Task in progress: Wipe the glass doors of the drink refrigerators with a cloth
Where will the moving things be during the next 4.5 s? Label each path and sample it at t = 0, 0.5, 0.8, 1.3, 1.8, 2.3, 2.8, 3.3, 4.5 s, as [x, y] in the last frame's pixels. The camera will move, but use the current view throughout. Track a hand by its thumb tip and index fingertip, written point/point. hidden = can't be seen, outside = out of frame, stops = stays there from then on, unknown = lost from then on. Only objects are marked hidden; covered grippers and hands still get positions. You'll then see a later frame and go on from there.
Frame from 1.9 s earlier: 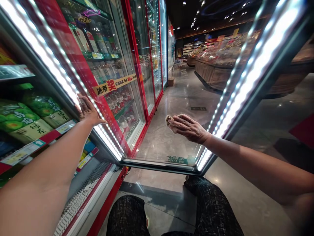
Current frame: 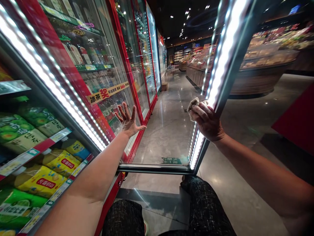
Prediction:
crumpled beige cloth: [195, 108] [196, 103] [191, 108] [182, 106] [174, 109] [165, 109] [156, 110] [147, 112] [127, 114]
left hand: [146, 127]/[134, 103] [145, 127]/[132, 103] [146, 127]/[133, 103] [146, 127]/[135, 105] [146, 127]/[135, 105] [142, 122]/[138, 108] [139, 120]/[137, 107] [139, 125]/[135, 111] [128, 133]/[123, 115]
right hand: [195, 117]/[188, 111] [197, 113]/[190, 104] [192, 117]/[185, 108] [184, 116]/[175, 109] [176, 117]/[167, 113] [168, 118]/[158, 113] [161, 118]/[149, 114] [152, 120]/[140, 116] [132, 123]/[120, 118]

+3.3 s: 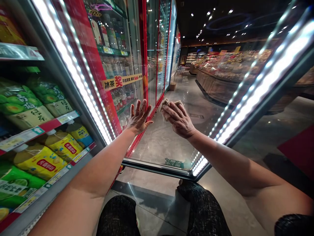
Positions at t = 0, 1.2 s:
crumpled beige cloth: [167, 109] [144, 107]
left hand: [151, 122]/[151, 106] [138, 127]/[136, 108]
right hand: [170, 119]/[160, 112] [147, 118]/[137, 110]

